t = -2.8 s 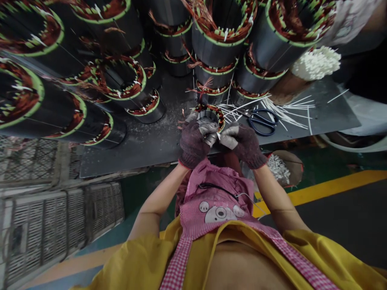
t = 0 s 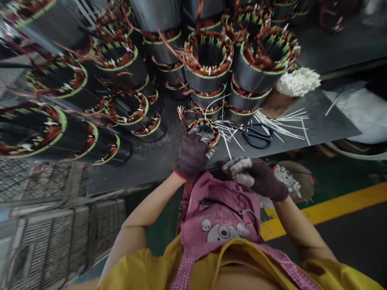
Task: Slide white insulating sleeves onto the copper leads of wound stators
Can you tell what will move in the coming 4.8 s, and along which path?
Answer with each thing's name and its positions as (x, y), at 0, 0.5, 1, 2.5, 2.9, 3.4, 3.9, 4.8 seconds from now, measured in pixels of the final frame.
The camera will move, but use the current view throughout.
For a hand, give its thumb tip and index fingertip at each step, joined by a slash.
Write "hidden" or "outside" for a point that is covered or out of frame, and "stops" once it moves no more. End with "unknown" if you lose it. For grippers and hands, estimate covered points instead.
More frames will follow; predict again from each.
small copper-wound stator: (204, 135) (205, 134) (204, 133) (202, 131) (203, 133) (201, 135) (198, 137) (197, 140)
dark-handled scissors: (252, 133) (252, 133) (252, 133) (252, 133) (252, 133) (252, 130) (254, 141) (258, 137)
white insulating sleeve: (227, 147) (221, 153) (217, 145) (215, 141) (217, 142) hidden hidden hidden
left hand: (213, 146)/(209, 138) (205, 143)/(209, 139) (212, 140)/(209, 134) (214, 141)/(215, 141) (220, 141)/(215, 140) (213, 141)/(210, 132) (220, 143)/(208, 130) (208, 151)/(206, 139)
right hand: (233, 178)/(232, 177) (229, 174)/(229, 172) (225, 148)/(222, 145) (217, 142)/(216, 141) (222, 131)/(227, 137) (259, 139)/(265, 136) (245, 151)/(256, 141) (260, 139)/(263, 136)

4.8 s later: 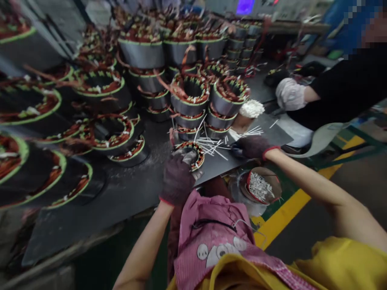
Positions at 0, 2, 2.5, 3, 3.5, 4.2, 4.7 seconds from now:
small copper-wound stator: (189, 157) (167, 141) stops
small copper-wound stator: hidden (231, 158) (193, 153) (197, 156) (193, 159) (192, 156) (193, 155)
left hand: (197, 167)/(196, 155) (182, 165)/(182, 157) (204, 172)/(202, 162) (202, 165)/(200, 161) unknown
right hand: (237, 151)/(239, 148) (228, 174)/(236, 170) (214, 161)/(218, 155) (206, 175)/(201, 166) (202, 170)/(203, 166) (258, 118)/(255, 116) (265, 113)/(262, 114)

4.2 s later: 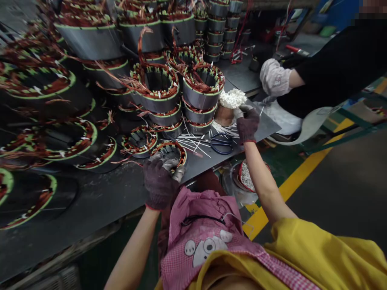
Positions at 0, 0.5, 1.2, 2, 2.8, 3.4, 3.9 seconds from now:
white insulating sleeve: hidden (243, 107) (195, 176) (185, 169) (185, 166) (184, 162) hidden
right hand: (240, 110)/(238, 107) (248, 104)/(244, 105) (212, 193)/(211, 193) (188, 171)/(190, 173) (184, 166)/(189, 169) (188, 165)/(185, 163) (193, 153)/(188, 144)

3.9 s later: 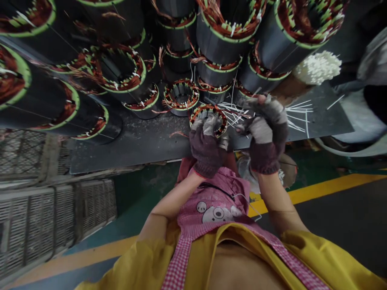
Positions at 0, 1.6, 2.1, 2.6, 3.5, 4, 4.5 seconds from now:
white insulating sleeve: hidden hidden hidden (311, 86) (228, 143) (224, 138) (222, 138)
left hand: (224, 135)/(215, 122) (216, 136)/(216, 133) (214, 140)/(215, 136) (215, 138)/(217, 132) (214, 138)/(209, 135) (211, 137)/(209, 135) (213, 135)/(214, 124)
right hand: (246, 123)/(243, 110) (243, 106)/(238, 106) (319, 84)/(308, 85) (326, 84)/(307, 79) (242, 167)/(238, 166) (238, 166)/(234, 164) (222, 143)/(220, 145)

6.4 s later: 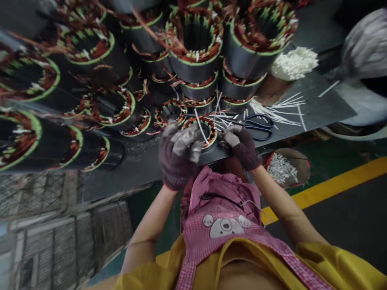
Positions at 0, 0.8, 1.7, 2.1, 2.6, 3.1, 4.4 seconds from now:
white insulating sleeve: (201, 126) (200, 102) (189, 96) (191, 98) stops
white insulating sleeve: hidden (303, 80) (213, 148) (218, 156) (216, 155) (212, 149) (207, 143)
left hand: (195, 143)/(194, 134) (202, 151)/(206, 141) (206, 147)/(204, 137) (206, 148)/(202, 138) (206, 148)/(204, 138) (202, 144)/(197, 134) (205, 147)/(205, 141)
right hand: (221, 136)/(220, 138) (306, 87)/(298, 83) (233, 170)/(231, 169) (236, 180)/(234, 178) (236, 182)/(233, 180) (211, 153)/(210, 154) (211, 147)/(209, 146)

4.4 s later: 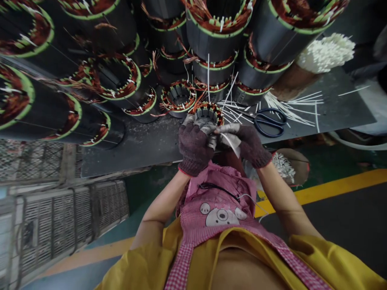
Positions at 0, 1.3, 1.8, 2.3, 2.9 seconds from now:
small copper-wound stator: (206, 118) (207, 122) (205, 124) (205, 123) (185, 135)
dark-handled scissors: (264, 120) (259, 136) (263, 124) (258, 120) (257, 116)
white insulating sleeve: (218, 131) (218, 119) hidden hidden hidden
left hand: (213, 136)/(214, 130) (209, 141)/(204, 133) (208, 141)/(205, 135) (219, 138)/(214, 122) (182, 145)/(185, 140)
right hand: (223, 136)/(219, 135) (258, 146)/(263, 134) (256, 132)/(268, 125) (258, 123)/(267, 121) (206, 134)/(204, 128)

